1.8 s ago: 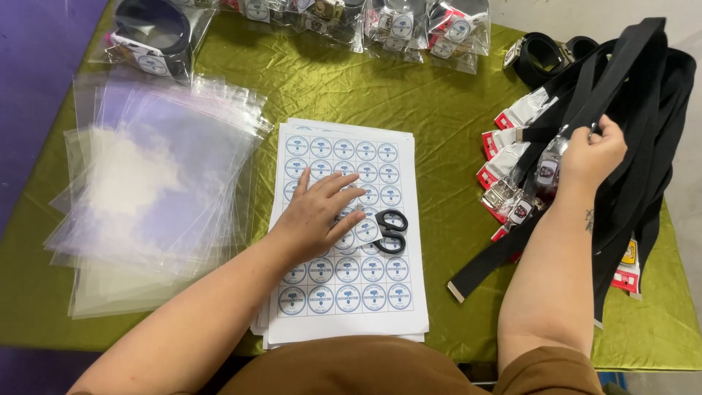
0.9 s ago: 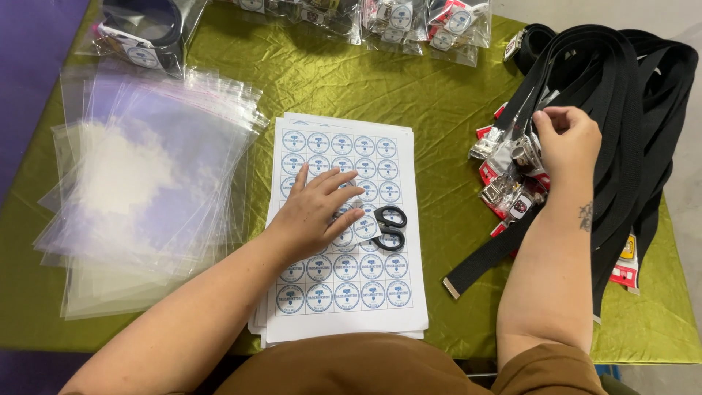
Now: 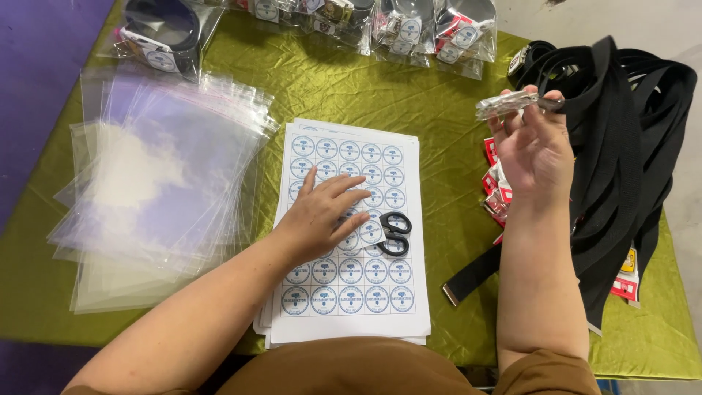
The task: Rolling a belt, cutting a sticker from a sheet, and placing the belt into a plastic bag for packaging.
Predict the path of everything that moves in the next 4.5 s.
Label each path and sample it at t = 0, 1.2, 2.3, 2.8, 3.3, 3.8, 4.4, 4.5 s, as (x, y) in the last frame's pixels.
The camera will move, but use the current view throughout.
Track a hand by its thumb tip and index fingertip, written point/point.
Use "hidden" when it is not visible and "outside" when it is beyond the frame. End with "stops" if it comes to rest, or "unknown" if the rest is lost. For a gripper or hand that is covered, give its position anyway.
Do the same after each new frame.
black belt with silver buckle: (592, 82) (498, 113) (505, 112) (493, 109) (488, 100) (489, 103) (483, 102) (483, 101)
left hand: (370, 216)/(369, 196) (341, 180)/(358, 181) (329, 168)/(335, 152) (343, 177)/(341, 167) (335, 183)/(338, 146) (348, 183)/(346, 168) (348, 186)/(345, 177) (346, 186)/(345, 175)
right hand: (533, 104)/(551, 97) (437, 144)/(429, 133) (484, 126)/(470, 125) (422, 151)/(414, 141) (387, 174)/(379, 156) (397, 166)/(391, 151) (392, 169)/(387, 156) (393, 168)/(387, 156)

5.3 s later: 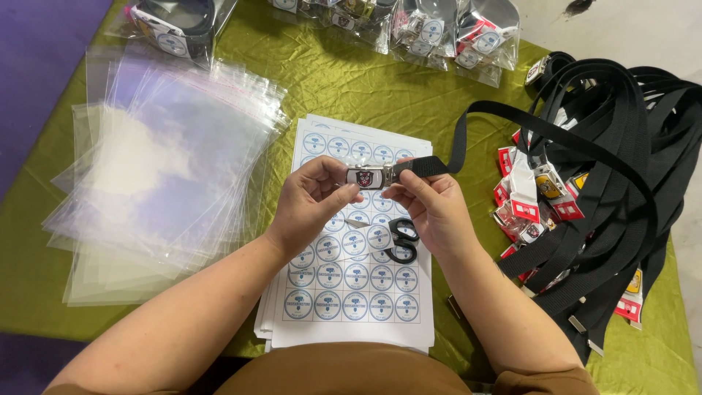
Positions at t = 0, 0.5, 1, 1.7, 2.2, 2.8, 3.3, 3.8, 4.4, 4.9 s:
black belt with silver buckle: (510, 113) (513, 113) (520, 114) (503, 110) (495, 125) (480, 199) (467, 194) (398, 183) (382, 185) (374, 186)
left hand: (355, 188)/(354, 180) (354, 184)/(351, 180) (344, 173)/(344, 155) (362, 183)/(366, 179) (353, 185)/(356, 196) (344, 175)/(355, 171) (353, 173)/(356, 184) (295, 147)/(304, 156) (358, 188)/(369, 168) (338, 165)/(346, 181)
right hand: (403, 175)/(398, 163) (411, 173)/(399, 172) (407, 177)/(397, 171) (379, 195)/(387, 211) (378, 202)/(384, 195) (389, 195)/(391, 191) (386, 198)/(383, 188) (398, 187)/(396, 175) stops

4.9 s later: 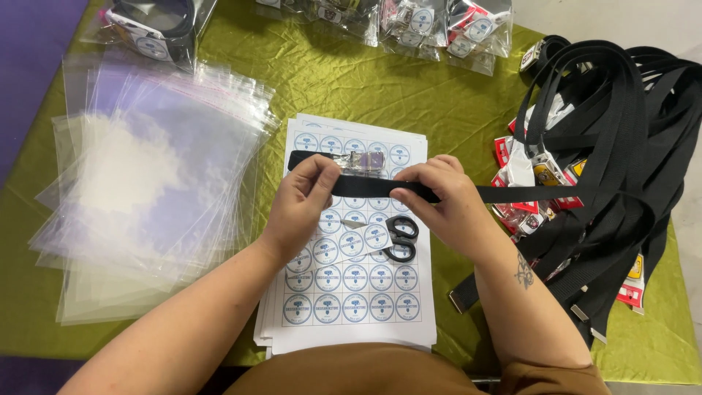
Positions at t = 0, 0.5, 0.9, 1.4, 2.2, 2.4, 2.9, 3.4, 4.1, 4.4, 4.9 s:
black belt with silver buckle: (371, 188) (350, 157) (371, 225) (357, 216) (345, 155) (350, 153) (351, 156) (363, 202) (343, 164) (343, 159) (339, 205)
left hand: (333, 168)/(342, 183) (252, 137)/(278, 154) (350, 182)/(351, 176) (369, 226)/(372, 202) (284, 154)/(300, 161) (326, 168)/(339, 173) (370, 200)/(349, 140) (342, 188)/(352, 201) (269, 149)/(295, 166) (259, 144)/(283, 160) (305, 209)/(317, 203)
right hand: (395, 190)/(394, 180) (428, 165)/(430, 158) (422, 176)/(423, 170) (372, 205)/(376, 197) (428, 162)/(432, 157) (438, 156)/(442, 154) (416, 191)/(418, 182) (403, 203)/(404, 193) (441, 174)/(440, 165) (446, 170)/(447, 160) (465, 161)/(455, 156)

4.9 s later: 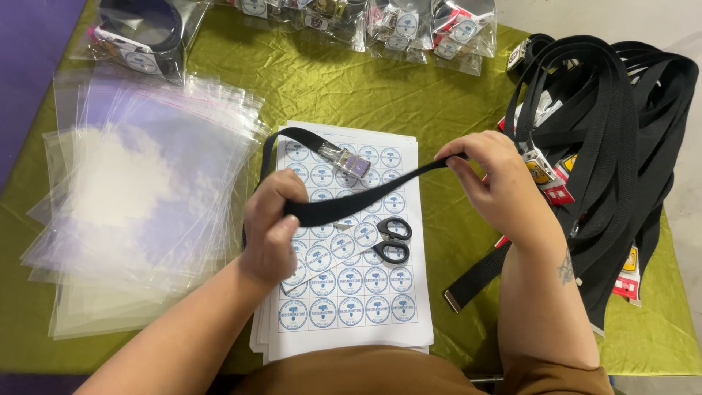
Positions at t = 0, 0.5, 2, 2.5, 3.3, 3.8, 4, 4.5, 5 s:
black belt with silver buckle: (329, 210) (302, 202) (350, 196) (370, 198) (381, 190) (376, 184) (369, 186) (360, 190) (357, 188)
left hand: (294, 215)/(306, 209) (365, 225)/(366, 232) (313, 204)/(329, 197) (328, 212)/(346, 209) (316, 205)/(334, 201) (318, 206)/(335, 200) (320, 203)/(332, 195) (337, 206)/(342, 197) (335, 205)/(343, 187)
right hand: (452, 161)/(442, 156) (423, 175)/(421, 168) (403, 179)/(395, 169) (406, 191)/(405, 191) (400, 172)/(394, 172) (390, 190)/(377, 174) (386, 192)/(379, 195) (364, 211)/(364, 206) (383, 192)/(373, 199)

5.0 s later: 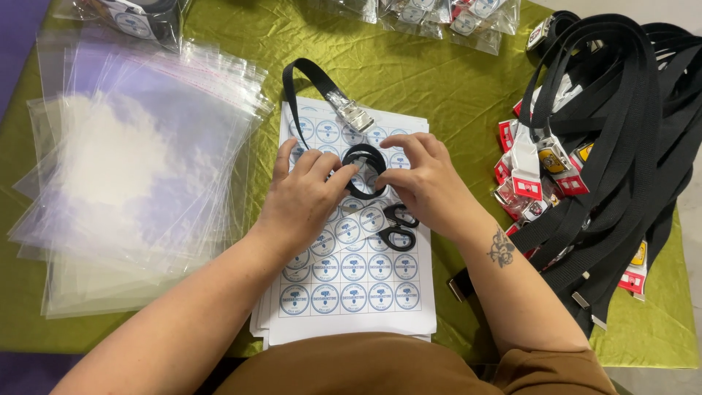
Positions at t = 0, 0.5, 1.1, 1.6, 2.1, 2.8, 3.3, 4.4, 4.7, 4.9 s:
black belt with silver buckle: (364, 171) (370, 173) (372, 163) (377, 158) (369, 153) (379, 140) (375, 141) (368, 147) stops
left hand: (340, 189)/(349, 170) (338, 185)/(348, 174) (332, 183)/(343, 171) (331, 181)/(340, 173) (323, 178)/(334, 166) (335, 182)/(343, 152) (332, 181)/(345, 146) (327, 173)/(333, 140) stops
right hand: (391, 176)/(381, 184) (369, 197)/(383, 182) (397, 171)/(389, 177) (372, 190)/(372, 178) (407, 163)/(398, 168) (394, 172)/(381, 165) (381, 173)/(378, 160) (393, 189)/(379, 152) (370, 192)/(379, 140) (379, 182)/(378, 148)

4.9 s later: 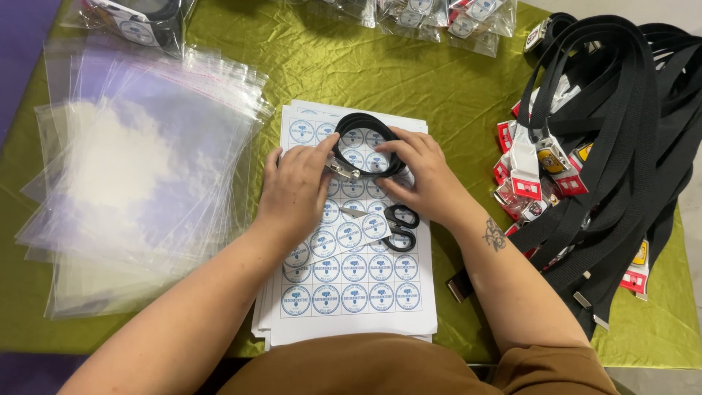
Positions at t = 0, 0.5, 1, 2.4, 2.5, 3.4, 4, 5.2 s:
black belt with silver buckle: (365, 146) (368, 147) (365, 145) (395, 128) (392, 129) (386, 133) (385, 133) (375, 130)
clear plastic bag: hidden hidden (170, 154) (312, 120) (303, 117) (281, 99) (278, 91) (300, 68)
left hand: (325, 178)/(335, 138) (344, 176)/(348, 122) (218, 143)/(175, 94) (393, 180)/(360, 113) (396, 180)/(364, 114) (323, 128)/(323, 127) (308, 157)/(318, 134) (323, 141)/(335, 99)
right hand: (379, 184)/(378, 149) (373, 178)/(379, 169) (378, 175)/(375, 164) (399, 153)/(402, 147) (397, 155)/(402, 149) (388, 160)/(398, 156) (388, 159)/(397, 154) (396, 147)/(400, 143)

